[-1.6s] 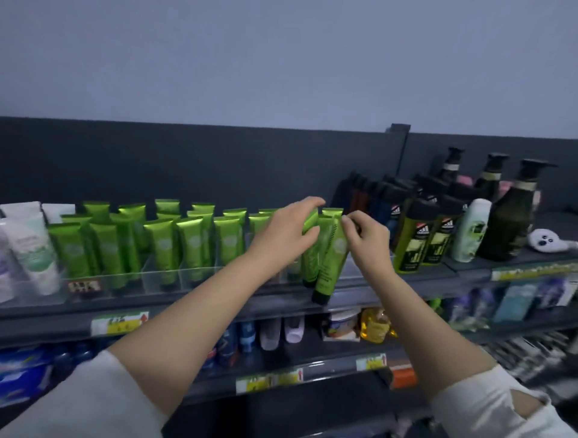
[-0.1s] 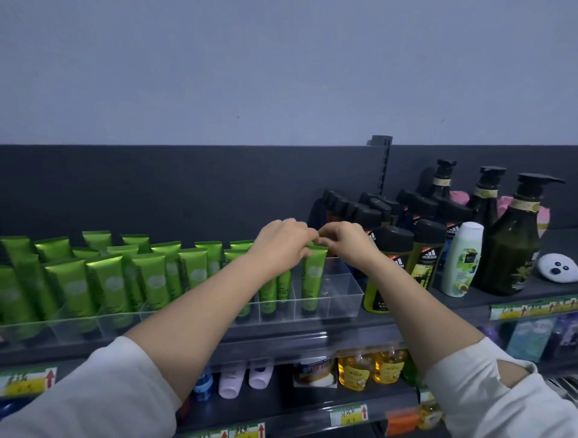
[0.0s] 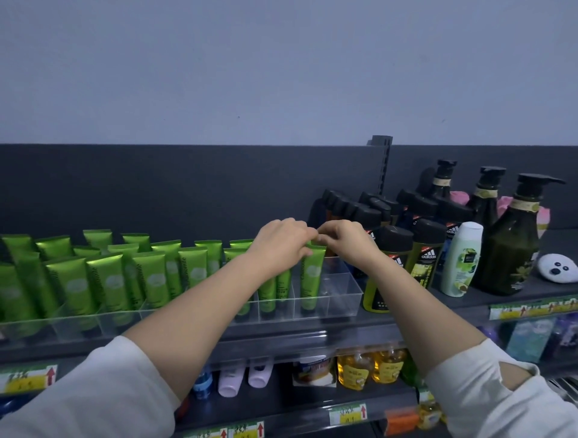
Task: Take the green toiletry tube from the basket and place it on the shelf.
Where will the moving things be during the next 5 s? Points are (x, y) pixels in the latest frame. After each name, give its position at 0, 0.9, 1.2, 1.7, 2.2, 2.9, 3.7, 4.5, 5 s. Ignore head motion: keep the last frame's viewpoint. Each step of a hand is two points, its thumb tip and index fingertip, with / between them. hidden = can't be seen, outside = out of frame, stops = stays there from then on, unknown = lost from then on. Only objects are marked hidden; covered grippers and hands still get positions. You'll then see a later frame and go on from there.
green toiletry tube: hidden hidden outside outside outside outside outside (100, 384) (292, 273)
green toiletry tube: hidden hidden outside outside outside outside outside (194, 336) (347, 248)
left hand: (313, 244)/(319, 231) (41, 279)/(49, 264) outside outside outside outside outside (137, 343)/(140, 316) (307, 243)/(300, 224)
right hand: (314, 235)/(312, 236) (77, 270)/(82, 260) outside outside outside outside outside (161, 353)/(163, 348) (334, 243)/(339, 237)

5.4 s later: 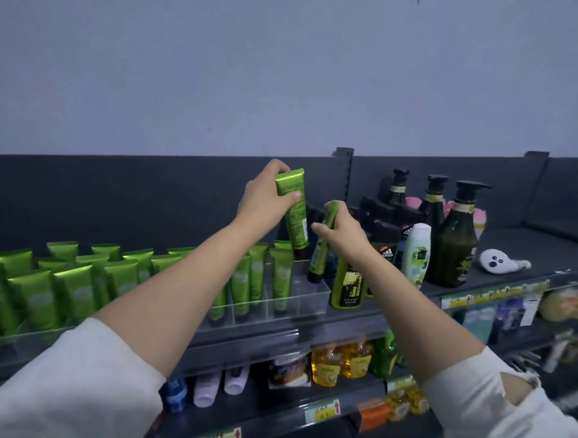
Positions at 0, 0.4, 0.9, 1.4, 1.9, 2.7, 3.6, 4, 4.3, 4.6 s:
green toiletry tube: (294, 210) (304, 226) (305, 253) (308, 260) (309, 273) (322, 253) stops
green toiletry tube: (322, 242) (324, 240) (320, 261) (319, 272) (319, 273) hidden hidden hidden hidden hidden
left hand: (300, 192)/(293, 178) (310, 205)/(303, 193) (310, 229)/(307, 220) (309, 238)/(308, 231) (300, 238)/(314, 240) (162, 223)/(160, 219) outside outside unknown
right hand: (312, 222)/(325, 207) (313, 227)/(327, 221) (319, 237)/(324, 241) (323, 254)/(316, 249) (326, 244)/(316, 243) (168, 223)/(172, 211) outside unknown

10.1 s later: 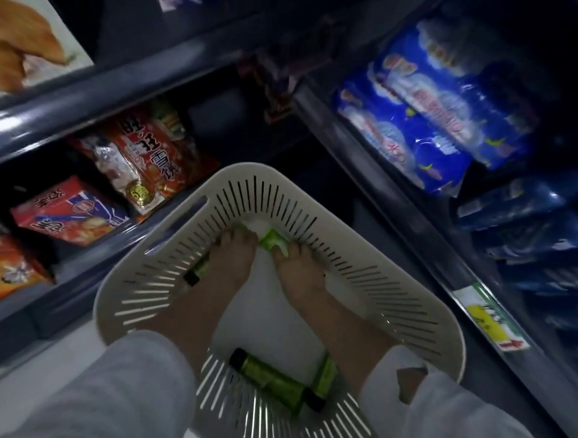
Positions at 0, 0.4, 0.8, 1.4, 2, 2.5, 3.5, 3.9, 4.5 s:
green toiletry tube: (202, 266) (262, 259) (262, 245) hidden hidden hidden hidden hidden hidden
green toiletry tube: (276, 243) (281, 263) (307, 239) hidden hidden hidden hidden hidden hidden
left hand: (244, 251)/(249, 231) (252, 271)/(254, 248) (299, 217)/(286, 195) unknown
right hand: (279, 264)/(280, 251) (290, 280)/(291, 255) (297, 225)/(306, 208) unknown

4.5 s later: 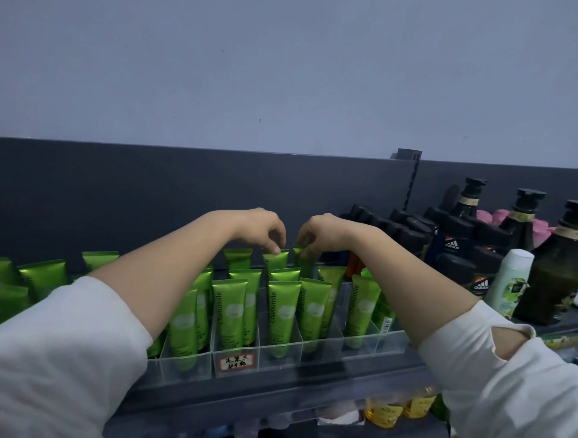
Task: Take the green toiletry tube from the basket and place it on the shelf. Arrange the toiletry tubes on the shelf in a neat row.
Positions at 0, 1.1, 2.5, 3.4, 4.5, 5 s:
green toiletry tube: outside outside outside outside outside (170, 209)
green toiletry tube: outside outside outside outside outside (212, 213)
left hand: (279, 252)/(283, 246) (238, 235)/(242, 222) unknown
right hand: (301, 254)/(295, 244) (255, 236)/(244, 223) unknown

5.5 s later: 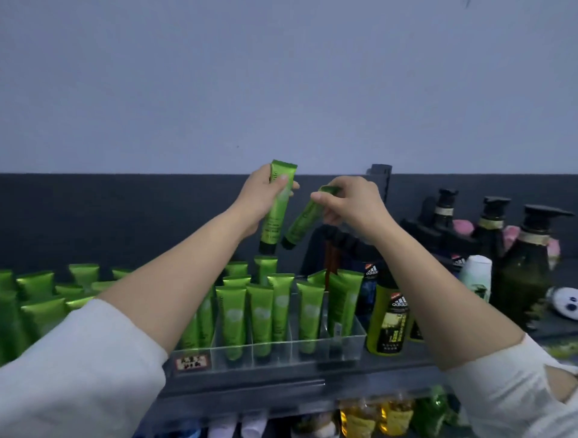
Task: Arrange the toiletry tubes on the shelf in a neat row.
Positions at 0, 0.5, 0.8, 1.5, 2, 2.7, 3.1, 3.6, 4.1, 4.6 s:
green toiletry tube: (276, 207) (305, 258) (303, 272) (302, 272) (303, 272) (311, 280) (305, 277) (311, 277) hidden hidden
green toiletry tube: (307, 219) (326, 260) (324, 263) (332, 267) (332, 267) (335, 266) (334, 266) (335, 266) (343, 265) (346, 266)
left hand: (285, 175)/(291, 176) (311, 236)/(313, 233) (301, 255)/(304, 255) (302, 261)/(301, 261) (305, 266)/(308, 258) (327, 274)/(321, 268) (313, 270)/(313, 268) (320, 273)/(323, 261) (354, 272)/(323, 277) (339, 277)/(332, 283)
right hand: (312, 193)/(321, 200) (317, 251)/(328, 252) (325, 262)/(331, 266) (336, 259)/(325, 259) (336, 263)/(327, 260) (341, 268)/(339, 262) (342, 276)/(338, 270) (343, 274)/(334, 261) (347, 275)/(346, 268) (354, 275)/(350, 271)

